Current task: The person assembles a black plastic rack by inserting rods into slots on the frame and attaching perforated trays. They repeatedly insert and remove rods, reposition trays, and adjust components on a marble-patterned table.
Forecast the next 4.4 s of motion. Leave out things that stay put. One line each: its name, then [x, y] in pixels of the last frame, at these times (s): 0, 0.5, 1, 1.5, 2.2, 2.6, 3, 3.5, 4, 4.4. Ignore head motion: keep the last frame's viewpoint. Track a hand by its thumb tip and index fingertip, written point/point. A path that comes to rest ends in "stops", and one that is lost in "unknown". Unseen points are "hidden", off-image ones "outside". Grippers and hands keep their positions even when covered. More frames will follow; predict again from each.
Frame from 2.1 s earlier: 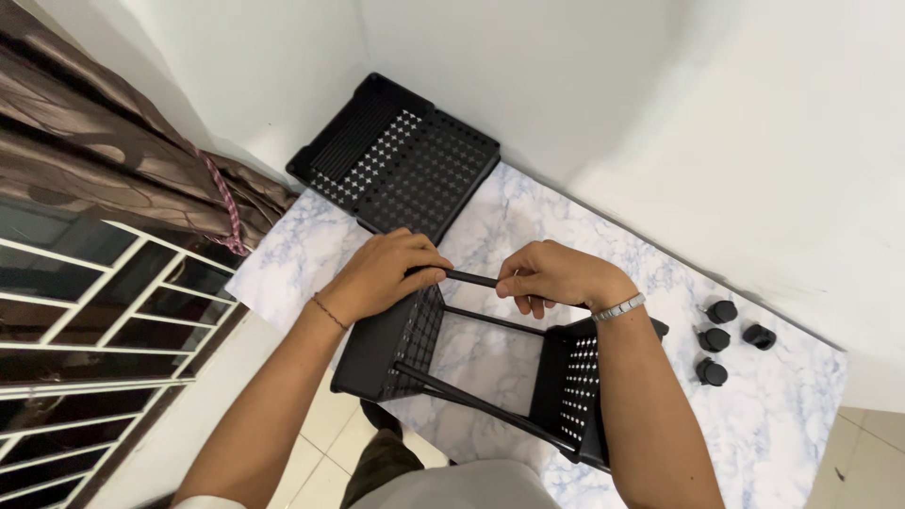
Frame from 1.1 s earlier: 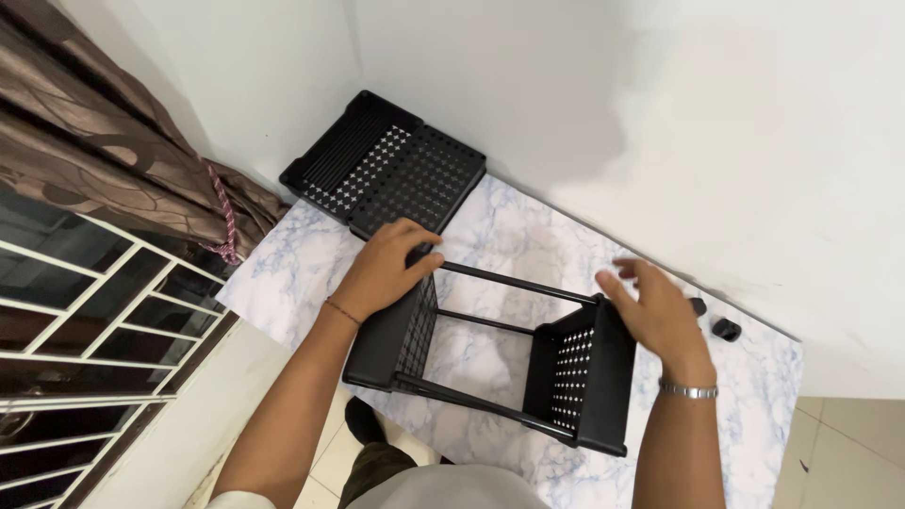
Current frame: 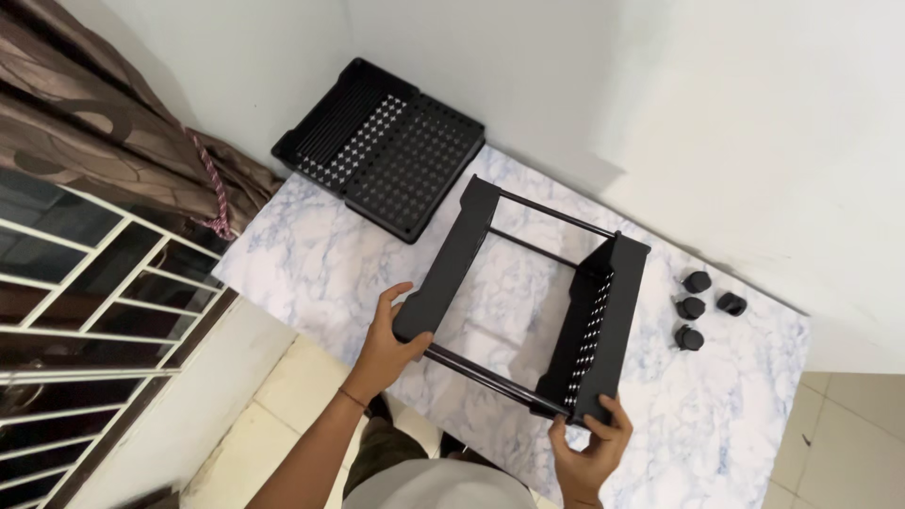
black perforated plastic tray: [450, 262] [425, 285] [426, 299] stops
black rod: [557, 215] [531, 229] [531, 235] stops
black rod: [534, 249] [513, 249] stops
black rod: [498, 379] [458, 384] stops
black rod: [481, 379] [459, 385] stops
left hand: [430, 334]/[413, 284] [406, 355]/[398, 313] [460, 248]/[431, 199] [464, 245]/[459, 202] [461, 243]/[457, 201] [461, 241]/[456, 194] [460, 245]/[456, 202] stops
right hand: [557, 416]/[585, 419] [576, 398]/[579, 392] [485, 213]/[487, 208] [473, 220]/[476, 220] [471, 218]/[476, 217] [471, 221]/[477, 217] [468, 228]/[474, 222] [470, 231]/[482, 227] [469, 229]/[489, 231] [467, 231]/[491, 235]

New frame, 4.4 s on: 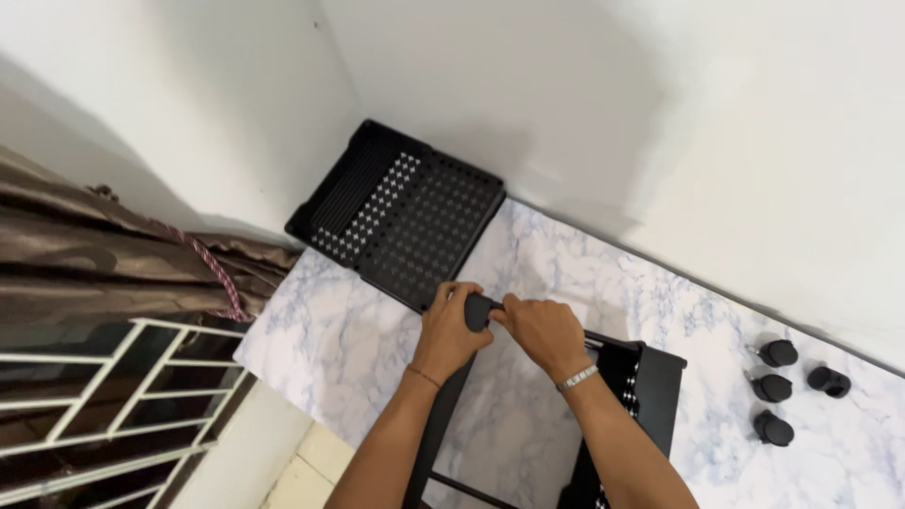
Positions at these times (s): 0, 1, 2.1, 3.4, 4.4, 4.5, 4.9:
black perforated plastic tray: [445, 402] [410, 406] [323, 505] [261, 477] [448, 240] stops
black rod: [568, 328] [589, 312] [578, 327] stops
left hand: [485, 335]/[478, 293] [428, 336]/[413, 292] [318, 460]/[281, 428] outside [251, 372]/[256, 359] [261, 367]/[268, 356] [292, 345]/[298, 338]
right hand: [491, 318]/[520, 320] [512, 297]/[549, 305] outside/[441, 484] outside/[292, 493] [478, 260]/[486, 256] [481, 256]/[490, 252] [482, 252]/[494, 247]

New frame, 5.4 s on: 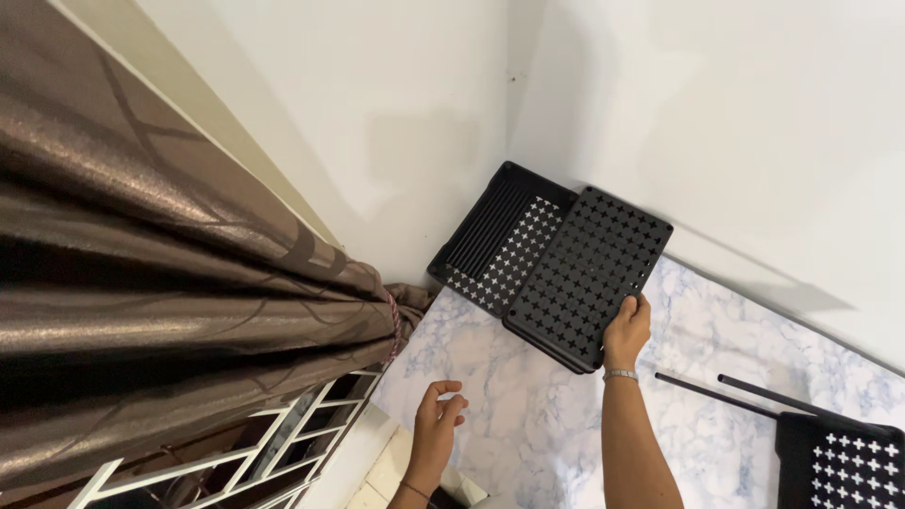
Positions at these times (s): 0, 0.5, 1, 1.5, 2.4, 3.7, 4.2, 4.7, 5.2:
black perforated plastic tray: [588, 277] [595, 274] [601, 280] [590, 275] [587, 275] [590, 251] [588, 251] [588, 257] [587, 263]
left hand: [459, 401]/[462, 392] [455, 404]/[459, 399] [453, 402]/[458, 399] [448, 404]/[452, 403] [448, 405]/[451, 405] [532, 309]/[518, 316] [537, 309]/[509, 324] [543, 311]/[504, 331] [547, 316]/[506, 333]

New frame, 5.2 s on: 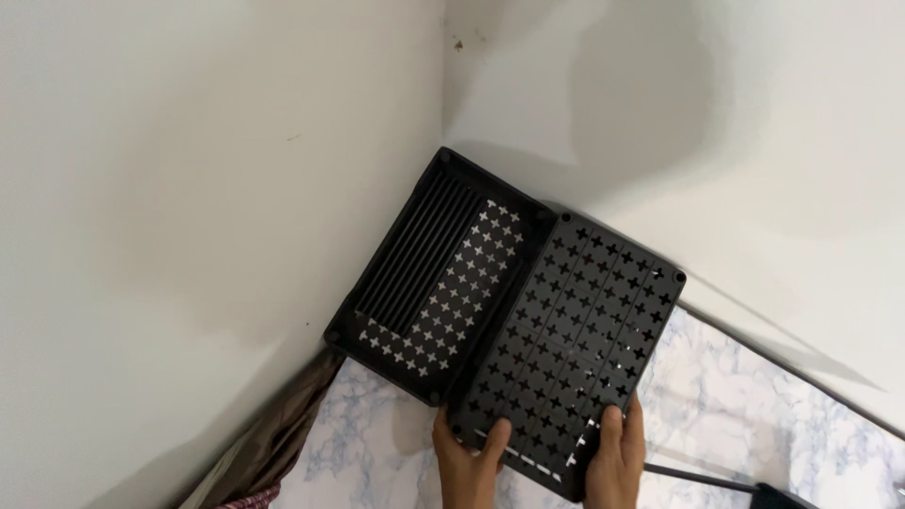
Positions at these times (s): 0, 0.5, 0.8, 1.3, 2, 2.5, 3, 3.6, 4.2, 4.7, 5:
black perforated plastic tray: [568, 353] [574, 354] [573, 352] [581, 360] [581, 363] [576, 402] stops
black perforated plastic tray: [775, 499] [775, 499] [775, 499] [775, 499] [775, 499] [775, 499] [775, 499] [775, 499] [775, 499] outside outside
black rod: [699, 478] [699, 478] [699, 478] [699, 478] [699, 478] [699, 478] [699, 478] [699, 478] [699, 478] outside outside
left hand: [503, 406]/[444, 406] [512, 408]/[449, 402] [509, 409]/[446, 398] [487, 433]/[460, 397] outside outside outside outside outside outside outside
right hand: [614, 406]/[620, 381] [620, 406]/[621, 384] [617, 405]/[619, 379] [610, 402]/[618, 377] [608, 393]/[623, 374] outside outside outside outside outside outside

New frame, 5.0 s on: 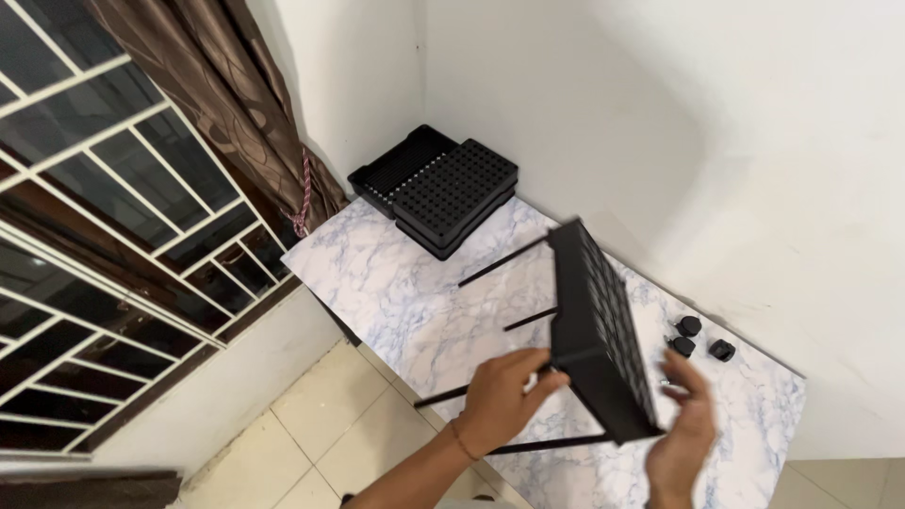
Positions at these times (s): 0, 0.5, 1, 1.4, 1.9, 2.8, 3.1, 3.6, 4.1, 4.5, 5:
black perforated plastic tray: [601, 328] [467, 305] [424, 303] [413, 296] [413, 297] [417, 299] [418, 300] [418, 296] [414, 317] [421, 346] [467, 363]
black rod: [505, 262] [473, 337] [444, 407] [446, 419] [447, 424] [443, 410] [444, 409] [452, 402] [476, 422] [535, 404] [553, 419]
black rod: [534, 318] [474, 362] [493, 343] [478, 353] [455, 339] [475, 355] [482, 353] [498, 341] [512, 353] [544, 325] [574, 338]
black rod: [478, 386] [402, 435] [437, 431] [450, 384] [459, 385] [445, 373] [441, 366] [458, 367] [512, 383] [614, 344] [603, 360]
black rod: [549, 444] [526, 434] [502, 308] [476, 278] [516, 302] [515, 296] [516, 293] [519, 284] [507, 278] [418, 232] [436, 247]
left hand: [565, 378]/[552, 368] [402, 356]/[412, 382] [382, 359]/[394, 352] [390, 343]/[400, 329] [399, 345]/[408, 350] [371, 304]/[370, 301] [376, 301]/[373, 300] [379, 296]/[372, 293] [381, 322]/[365, 295] [332, 329]/[331, 320] [386, 342]/[381, 336]
right hand: [701, 401]/[678, 362] [544, 366]/[523, 380] [478, 286]/[470, 297] [452, 263]/[455, 266] [431, 352]/[428, 336] [472, 387]/[466, 408] [464, 396]/[473, 415] [485, 399]/[494, 399] [515, 418]/[535, 432] [557, 395]/[579, 405] [552, 411]/[571, 418]

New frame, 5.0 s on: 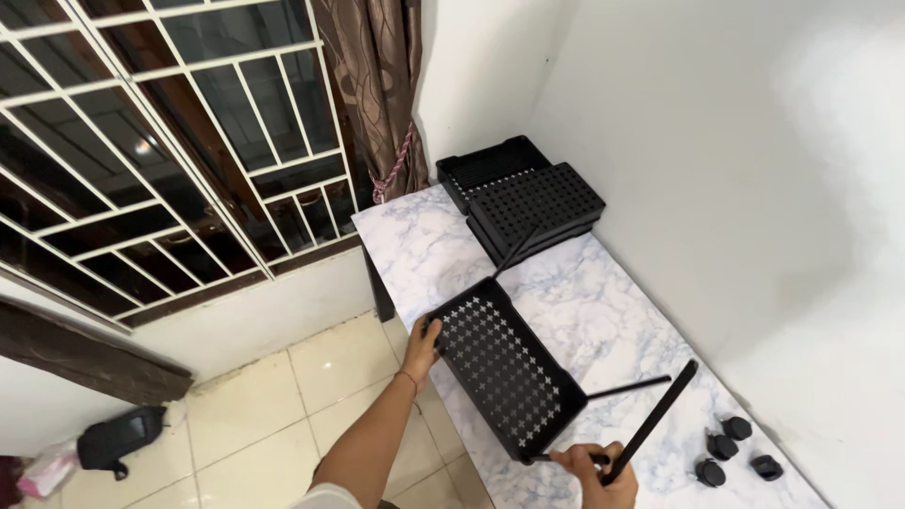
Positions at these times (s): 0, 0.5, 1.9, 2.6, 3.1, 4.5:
black perforated plastic tray: [505, 370] [514, 385] [506, 286] [506, 286] [506, 286] hidden
black rod: [568, 458] [555, 479] hidden hidden hidden hidden
black rod: [628, 387] [621, 411] [546, 363] hidden hidden hidden
black rod: [651, 421] [606, 448] [343, 285] [439, 207] [475, 201] [515, 201]
black rod: [518, 250] [526, 274] [537, 269] [537, 269] [537, 269] hidden
left hand: [437, 320]/[432, 314] [452, 327]/[444, 312] [267, 319]/[276, 322] [292, 234]/[301, 244] [362, 231]/[368, 239] [367, 226]/[373, 230]
right hand: [580, 449]/[597, 463] [566, 473]/[584, 461] [355, 285]/[356, 276] [437, 209]/[437, 211] [472, 198]/[473, 200] [500, 202]/[519, 203]

